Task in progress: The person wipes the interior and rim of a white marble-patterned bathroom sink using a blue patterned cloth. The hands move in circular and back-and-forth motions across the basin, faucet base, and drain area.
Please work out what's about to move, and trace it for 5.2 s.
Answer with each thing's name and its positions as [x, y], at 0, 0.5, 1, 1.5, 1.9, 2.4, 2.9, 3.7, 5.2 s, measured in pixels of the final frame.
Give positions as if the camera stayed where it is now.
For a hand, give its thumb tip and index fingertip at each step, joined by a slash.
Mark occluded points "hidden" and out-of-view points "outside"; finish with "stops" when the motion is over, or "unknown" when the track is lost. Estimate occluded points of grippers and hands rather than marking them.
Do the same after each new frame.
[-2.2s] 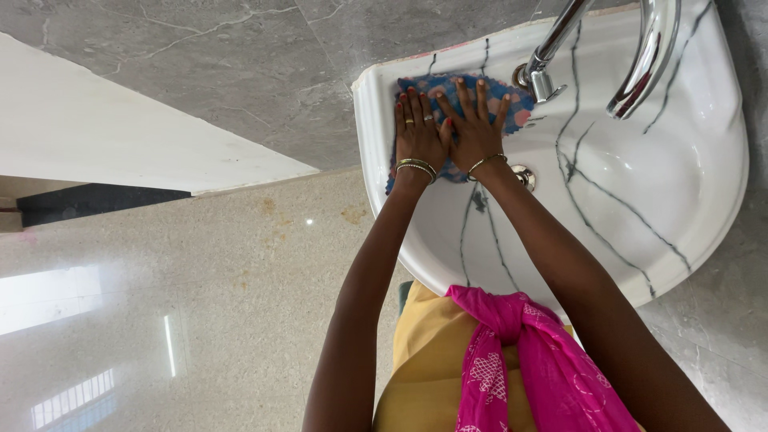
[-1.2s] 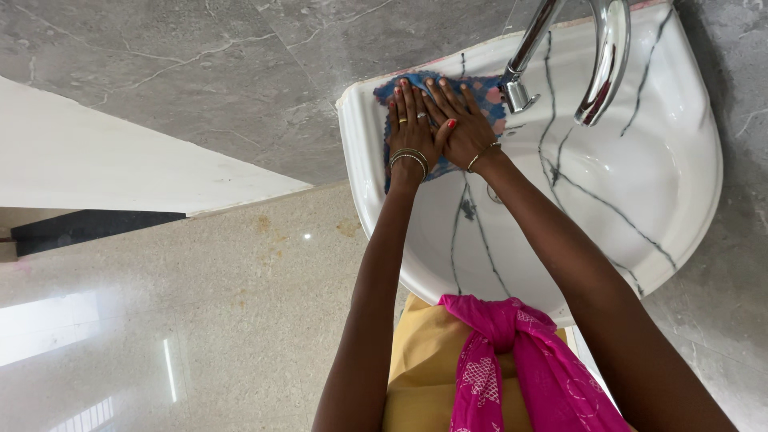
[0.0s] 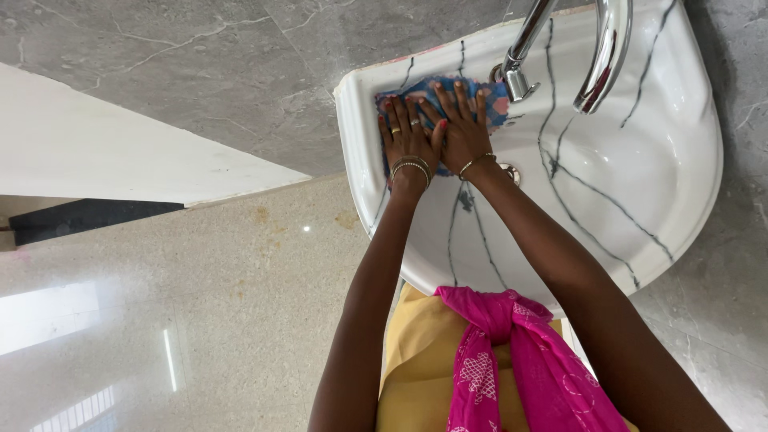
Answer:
blue patterned cloth: [439, 124] [439, 131] [448, 131] [448, 135] [452, 134] [473, 133] [493, 130] [531, 118] [568, 83]
left hand: [444, 123]/[408, 100] [447, 137]/[412, 108] [452, 154]/[423, 111] [447, 167]/[422, 115] [450, 165]/[428, 111] [471, 161]/[452, 108] [488, 155]/[470, 103] [528, 156]/[505, 109] [553, 86]/[532, 60]
right hand: [427, 130]/[423, 100] [430, 142]/[425, 108] [450, 156]/[440, 110] [457, 157]/[442, 116] [461, 157]/[448, 118] [486, 154]/[471, 116] [505, 149]/[492, 110] [526, 130]/[530, 91] [567, 76]/[565, 48]

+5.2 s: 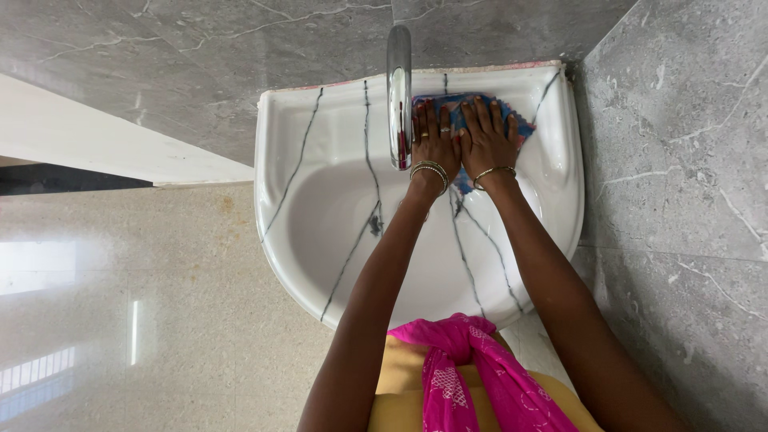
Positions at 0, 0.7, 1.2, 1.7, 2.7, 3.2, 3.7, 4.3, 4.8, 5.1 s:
blue patterned cloth: [468, 137] [468, 131] [473, 119] [478, 136] [480, 141] [488, 144] [492, 156] [502, 175] [512, 189] [516, 201]
left hand: [456, 137]/[441, 109] [458, 129]/[444, 97] [465, 114]/[464, 83] [466, 132]/[444, 105] [468, 139]/[454, 110] [480, 137]/[470, 107] [484, 157]/[478, 124] [504, 192]/[503, 154] [519, 197]/[520, 162] [532, 210]/[533, 172]
right hand: [464, 131]/[467, 104] [463, 127]/[461, 94] [467, 112]/[490, 80] [471, 130]/[485, 102] [477, 138]/[496, 107] [491, 137]/[510, 106] [492, 163]/[513, 133] [489, 208]/[527, 169] [498, 216]/[537, 182] [501, 238]/[549, 203]

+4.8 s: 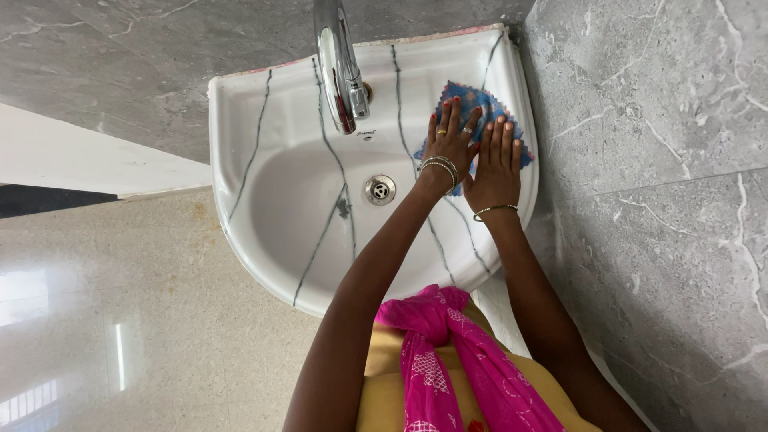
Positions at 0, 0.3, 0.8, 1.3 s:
blue patterned cloth: [473, 137] [478, 149] [485, 161] [483, 172]
left hand: [481, 144]/[478, 109] [495, 155]/[491, 117] [505, 174]/[505, 134] [512, 191]/[509, 149]
right hand: [463, 166]/[494, 124] [469, 187]/[510, 143] [485, 198]/[525, 156] [499, 205]/[528, 170]

